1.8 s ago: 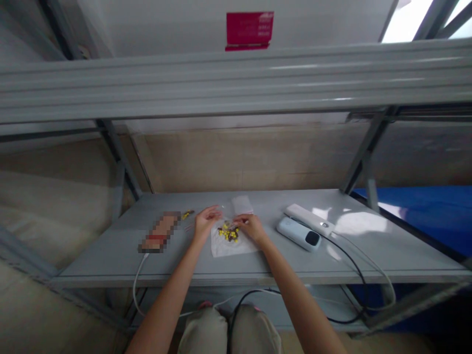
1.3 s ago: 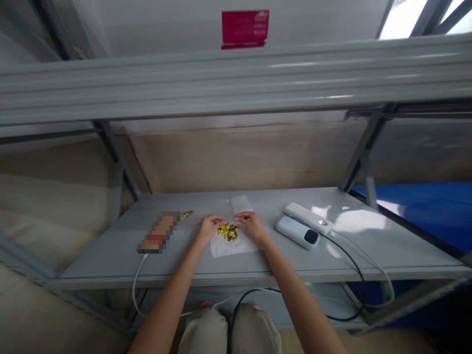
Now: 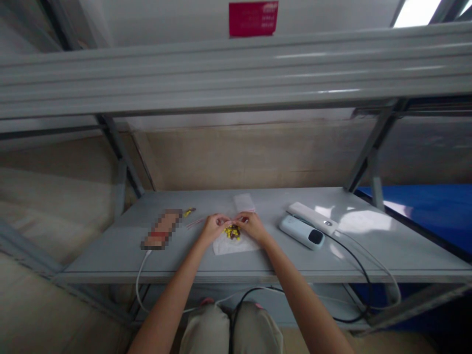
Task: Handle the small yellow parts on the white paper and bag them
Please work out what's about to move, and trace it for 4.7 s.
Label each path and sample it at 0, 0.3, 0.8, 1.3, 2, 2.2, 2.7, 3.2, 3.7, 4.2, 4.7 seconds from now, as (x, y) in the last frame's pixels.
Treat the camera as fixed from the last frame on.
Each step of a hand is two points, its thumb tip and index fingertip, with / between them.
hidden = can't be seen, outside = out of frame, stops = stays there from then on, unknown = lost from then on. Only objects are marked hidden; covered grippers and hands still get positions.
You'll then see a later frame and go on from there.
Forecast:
small clear zip bag: (230, 211) (232, 209) (229, 203) (243, 204) stops
small clear zip bag: (194, 222) (194, 222) (194, 222) (195, 222) (211, 213) (221, 211) (227, 215) (229, 212) (230, 216) (231, 216) (228, 211)
left hand: (230, 223)/(230, 223) (229, 224)/(229, 225) (224, 214)/(226, 212) (202, 220)/(203, 219) (209, 210)/(212, 205) (213, 211)/(215, 207) (225, 216)/(222, 213) (227, 217)/(225, 214) (227, 221)/(227, 226) (228, 219)/(228, 216) (225, 214)/(222, 206)
right hand: (234, 221)/(233, 222) (233, 223)/(233, 223) (240, 210)/(237, 215) (251, 207)/(248, 213) (241, 211)/(241, 215) (240, 213)/(239, 216) (229, 223)/(228, 218) (231, 220)/(227, 218) (237, 216)/(235, 216) (237, 214)/(230, 208) (238, 210)/(231, 206)

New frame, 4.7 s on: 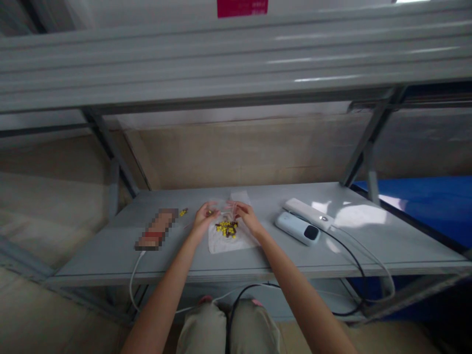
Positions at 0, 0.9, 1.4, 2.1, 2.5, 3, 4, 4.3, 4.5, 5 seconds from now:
small clear zip bag: (223, 209) (224, 215) (224, 207) (226, 206) (222, 207) (224, 206) (233, 198) (239, 200) (238, 201) (235, 200)
left hand: (221, 212)/(217, 204) (225, 222)/(223, 211) (220, 219)/(220, 217) (222, 219)/(222, 219) (224, 220)/(224, 220) (224, 221)/(224, 222) (214, 214)/(214, 210) (196, 220)/(186, 217) (197, 221)/(195, 216) (189, 216)/(192, 215)
right hand: (233, 207)/(226, 203) (233, 218)/(234, 220) (234, 216)/(232, 218) (235, 214)/(233, 215) (229, 220)/(229, 220) (229, 221)/(229, 222) (239, 205)/(236, 213) (245, 204)/(245, 215) (246, 203)/(245, 208) (246, 200)/(247, 201)

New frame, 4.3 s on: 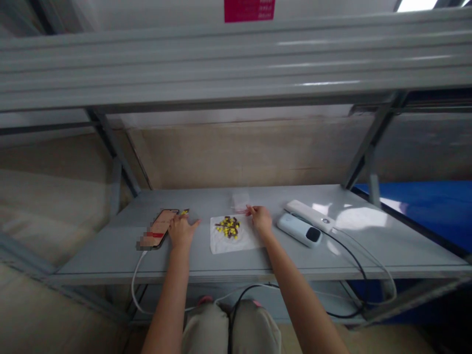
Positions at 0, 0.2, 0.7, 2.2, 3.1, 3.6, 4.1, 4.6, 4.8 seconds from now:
clear zip bag for yellow parts: (184, 212) (184, 212) (187, 213) (218, 205) (228, 214) stops
left hand: (197, 220)/(188, 218) (199, 222)/(196, 217) (191, 216)/(193, 216) (218, 206)/(219, 207) (229, 217)/(231, 218) (231, 216)/(232, 218) (232, 217)/(232, 218) (227, 214)/(228, 218) (223, 212)/(225, 216)
right hand: (247, 205)/(247, 216) (248, 204)/(247, 210) (248, 201)/(249, 202) (240, 210)/(233, 208) (229, 216)/(226, 212) (233, 213)/(229, 212) stops

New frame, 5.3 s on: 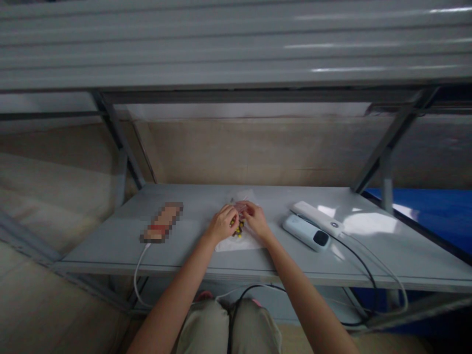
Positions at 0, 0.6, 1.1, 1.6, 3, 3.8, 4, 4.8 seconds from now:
clear zip bag for yellow parts: (235, 207) (236, 205) (232, 204) (235, 213) (244, 200) (245, 200) (244, 202) (238, 200)
left hand: (237, 217)/(238, 221) (230, 205)/(227, 195) (225, 203)/(220, 193) (223, 200)/(223, 195) (230, 211)/(228, 211) (231, 213)/(232, 213) (232, 213)/(232, 213) (231, 209)/(232, 210)
right hand: (242, 212)/(236, 204) (244, 207)/(238, 198) (240, 209)/(238, 209) (236, 216)/(238, 216) (242, 209)/(243, 210) (242, 212)/(240, 212) stops

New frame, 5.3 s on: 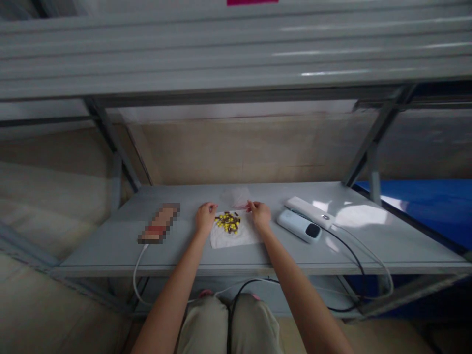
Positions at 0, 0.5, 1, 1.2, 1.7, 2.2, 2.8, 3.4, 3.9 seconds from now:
left hand: (215, 206)/(217, 207) (207, 208)/(208, 212) (208, 208)/(208, 212) (208, 208)/(209, 212) (208, 209)/(209, 213) (208, 209)/(209, 212) (219, 206)/(216, 203) (222, 214)/(224, 212) (219, 213)/(221, 215)
right hand: (249, 200)/(247, 209) (255, 205)/(256, 211) (255, 205)/(255, 212) (255, 205)/(255, 211) (249, 200)/(255, 202) (248, 204)/(252, 206) (260, 198)/(255, 198) (231, 210)/(226, 213) (222, 217)/(219, 211)

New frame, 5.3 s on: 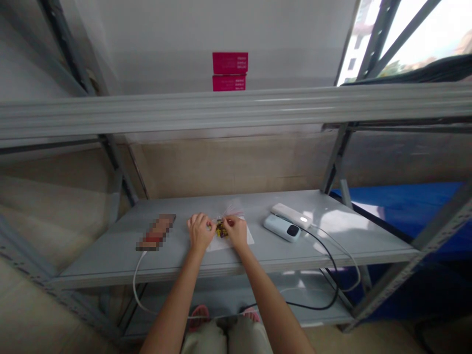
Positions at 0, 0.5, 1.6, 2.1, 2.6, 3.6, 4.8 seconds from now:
small clear plastic container: (209, 224) (220, 221) (209, 217) (216, 223) (209, 219) stops
left hand: (210, 222)/(210, 223) (224, 227)/(224, 214) (215, 221)/(208, 207) (222, 228)/(220, 213) (216, 221)/(210, 209) (221, 226)/(217, 212) (217, 222)/(213, 211)
right hand: (224, 219)/(222, 220) (226, 219)/(223, 221) (225, 227)/(227, 227) (222, 219)/(221, 220) (233, 224)/(233, 223) (222, 221)/(221, 221) (232, 231)/(234, 232)

